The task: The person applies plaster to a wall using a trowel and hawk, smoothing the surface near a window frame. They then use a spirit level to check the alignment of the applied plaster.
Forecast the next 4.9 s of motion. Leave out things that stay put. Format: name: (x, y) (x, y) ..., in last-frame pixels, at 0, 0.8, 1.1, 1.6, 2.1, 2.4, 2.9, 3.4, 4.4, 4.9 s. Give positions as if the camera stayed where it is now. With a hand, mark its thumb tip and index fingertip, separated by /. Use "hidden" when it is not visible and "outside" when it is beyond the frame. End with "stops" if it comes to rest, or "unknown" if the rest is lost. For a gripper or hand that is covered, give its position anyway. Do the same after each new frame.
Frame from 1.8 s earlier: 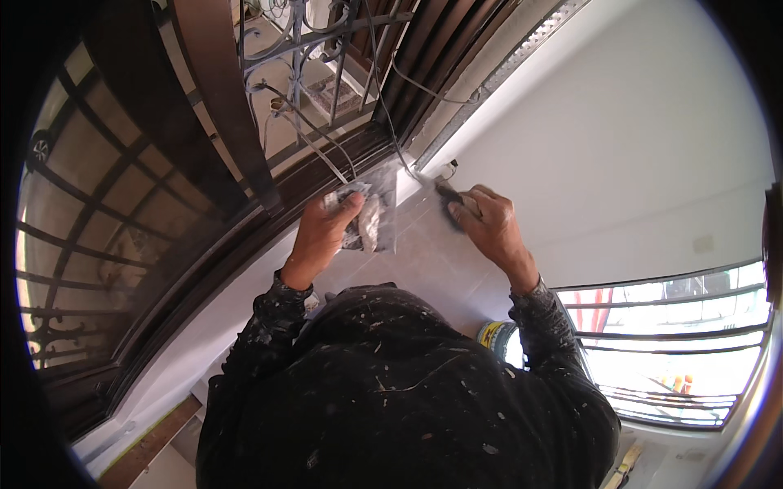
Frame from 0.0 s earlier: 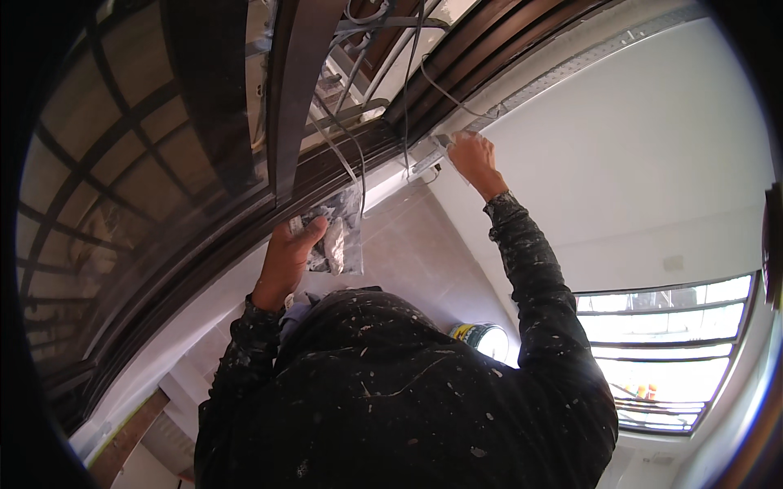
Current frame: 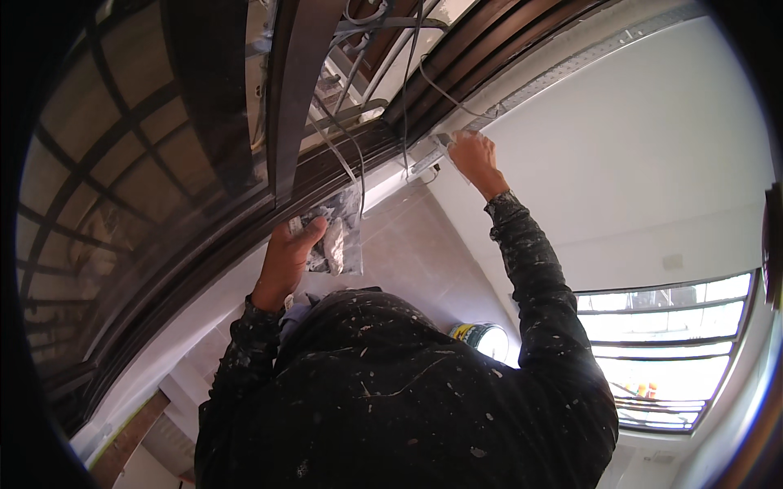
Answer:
wide metal scraper loaded with plaster: (333, 240) (365, 238) (343, 210) (330, 215) (370, 233) (397, 226) (385, 295) (348, 390) outside (569, 414)
dark metal putty knife: (432, 150) (421, 223) (441, 200) (444, 148) (430, 210) (479, 220) (419, 253) (401, 250) (566, 393) (555, 345)
left hand: (323, 220)/(318, 194) (357, 208)/(367, 197) (328, 184)/(345, 180) (318, 184)/(334, 182) (362, 203)/(377, 201) (387, 201)/(397, 195) (388, 297)/(373, 264) (333, 416)/(325, 393) outside (538, 415)/(584, 420)
right hand: (452, 142)/(457, 142) (426, 207)/(422, 212) (451, 200)/(448, 192) (465, 147)/(452, 152) (441, 242)/(440, 224) (487, 231)/(489, 213) (433, 242)/(408, 222) (426, 254)/(394, 269) (583, 364)/(577, 366) (554, 357)/(552, 364)

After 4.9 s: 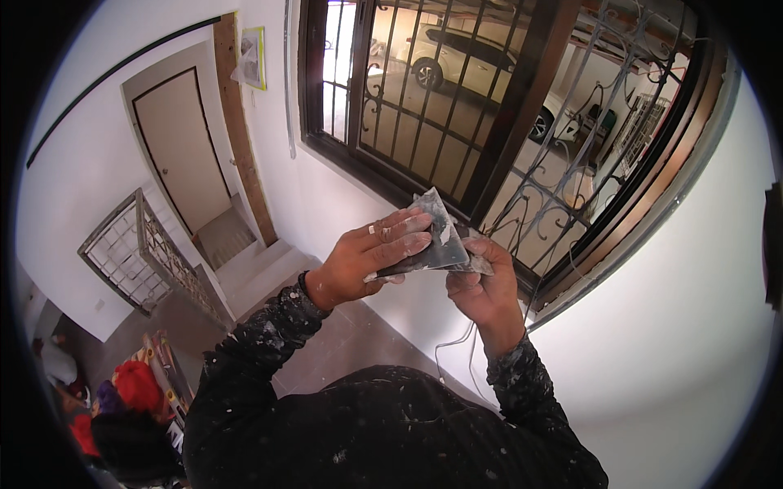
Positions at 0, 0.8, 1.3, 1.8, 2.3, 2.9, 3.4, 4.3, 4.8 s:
wide metal scraper loaded with plaster: (431, 238) (339, 276) (324, 307) (290, 363) (188, 329) (140, 321) (135, 320) (115, 326) (146, 329)
dark metal putty knife: (475, 263) (389, 322) (404, 328) (350, 324) (304, 319) hidden hidden hidden hidden
silver and yellow spirit level: (168, 385) (168, 385) (168, 385) (168, 385) (168, 385) (168, 385) (168, 385) (196, 401) (210, 430)
left hand: (405, 277)/(429, 237) (336, 266)/(370, 263) (288, 300)/(315, 289) (257, 364)/(277, 348) (199, 337)/(216, 319) (160, 342)/(173, 328) (180, 376)/(179, 384) (210, 410)/(200, 417) (241, 461)/(231, 471)
right hand: (469, 240)/(464, 238) (402, 328)/(382, 303) (431, 330)/(410, 316) (466, 418)/(470, 419) (313, 328)/(317, 331) (171, 324)/(168, 325) (171, 324)/(170, 328) (149, 330)/(152, 335) (175, 331)/(177, 333)

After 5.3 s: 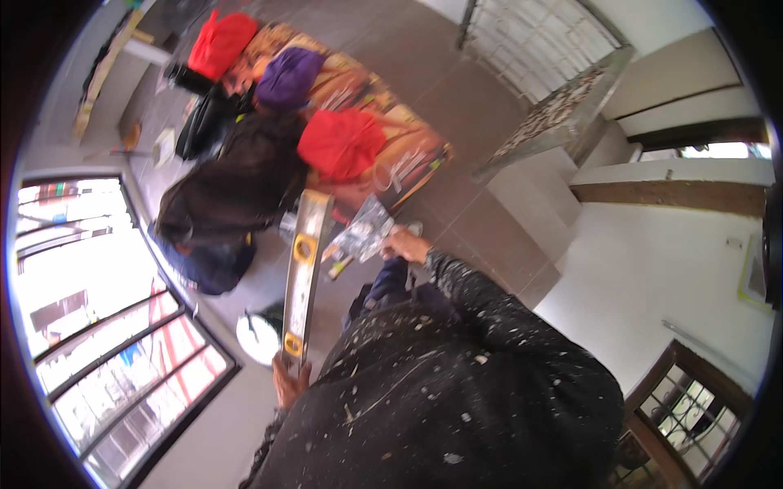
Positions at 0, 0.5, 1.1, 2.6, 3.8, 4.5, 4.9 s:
wide metal scraper loaded with plaster: (365, 230) (368, 226) (411, 255) hidden hidden hidden hidden
silver and yellow spirit level: (302, 279) (316, 269) (503, 249) (603, 419) (621, 399) (620, 403) (614, 403)
left hand: (308, 366)/(279, 351) (313, 356)/(286, 339) (416, 309)/(419, 272) (629, 395)/(629, 401) (647, 371)/(647, 377) (647, 368)/(654, 374) (631, 363)/(641, 367)
right hand: (382, 241)/(379, 242) (380, 238)/(382, 239) (515, 304)/(540, 294) (580, 435)/(586, 439) (599, 421)/(606, 425) (574, 439)/(578, 447) (564, 447)/(566, 455)

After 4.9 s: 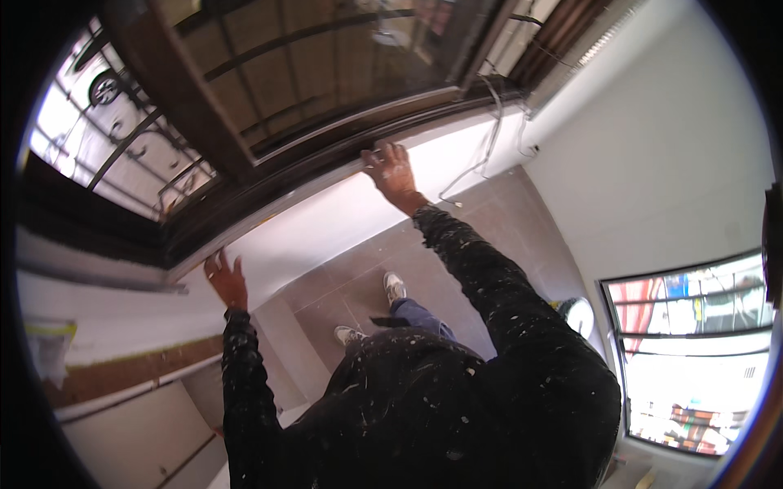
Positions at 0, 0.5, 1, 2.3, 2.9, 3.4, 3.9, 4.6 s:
silver and yellow spirit level: (272, 210) (277, 209) (295, 187) (250, 189) (246, 194) (249, 198) stops
left hand: (237, 257)/(221, 246) (224, 258)/(214, 257) (207, 251)/(197, 255) (214, 236)/(201, 238) (208, 238)/(195, 241) (211, 241)/(192, 254) stops
right hand: (367, 169)/(367, 152) (384, 164)/(388, 151) (387, 151)/(391, 144) (394, 131)/(395, 120) (389, 137)/(390, 126) (392, 144)/(395, 131) (396, 144)/(405, 127) (393, 139)/(400, 126)

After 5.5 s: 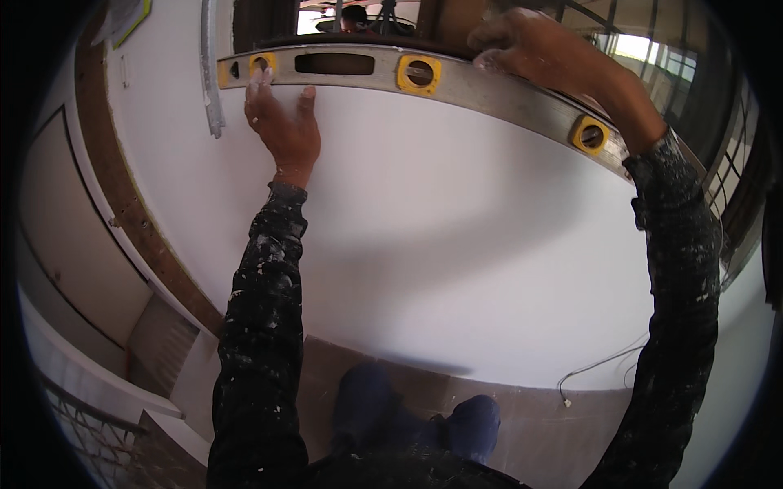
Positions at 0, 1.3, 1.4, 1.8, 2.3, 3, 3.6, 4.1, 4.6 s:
silver and yellow spirit level: (418, 73) (438, 94) (454, 100) (511, 118) (529, 122) (534, 124) stops
left hand: (316, 89)/(270, 72) (253, 111)/(221, 100) (251, 110)/(222, 99) (258, 105)/(236, 90) (365, 94)/(344, 66) (350, 87)/(328, 70) (343, 86)/(326, 70) stops
right hand: (474, 58)/(471, 41) (444, 92)/(450, 82) (467, 99)/(472, 84) (525, 115)/(524, 101) (582, 135)/(594, 120) (662, 211)/(666, 206) stops

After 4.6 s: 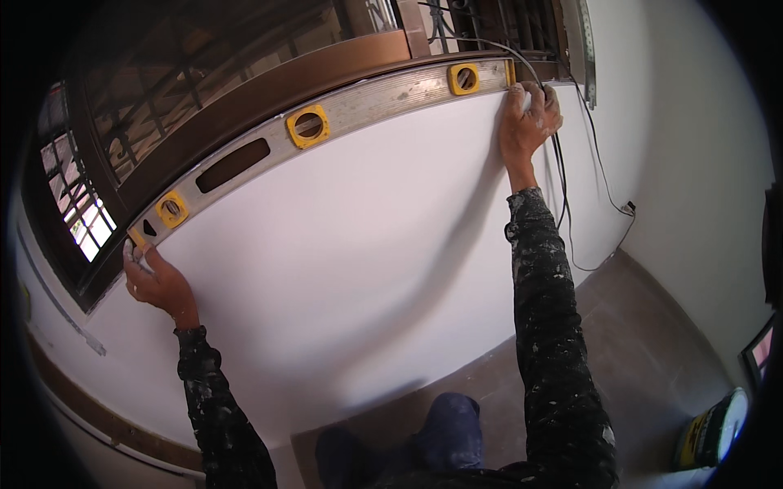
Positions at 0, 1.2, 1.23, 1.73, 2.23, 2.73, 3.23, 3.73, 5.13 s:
silver and yellow spirit level: (308, 126) (323, 120) (324, 120) (330, 110) (339, 107) (345, 106) (335, 108) stops
left hand: (145, 246)/(130, 243) (159, 244)/(146, 231) (160, 245)/(146, 232) (169, 242)/(156, 222) (169, 240)/(162, 220) (172, 246)/(159, 224) (166, 246)/(153, 228) stops
right hand: (517, 89)/(520, 85) (523, 81)/(539, 75) (522, 82)/(538, 76) (509, 76)/(544, 63) (536, 76)/(550, 61) (547, 77)/(552, 72) (545, 84)/(551, 73) (543, 83)/(550, 74) (547, 84)/(545, 70)

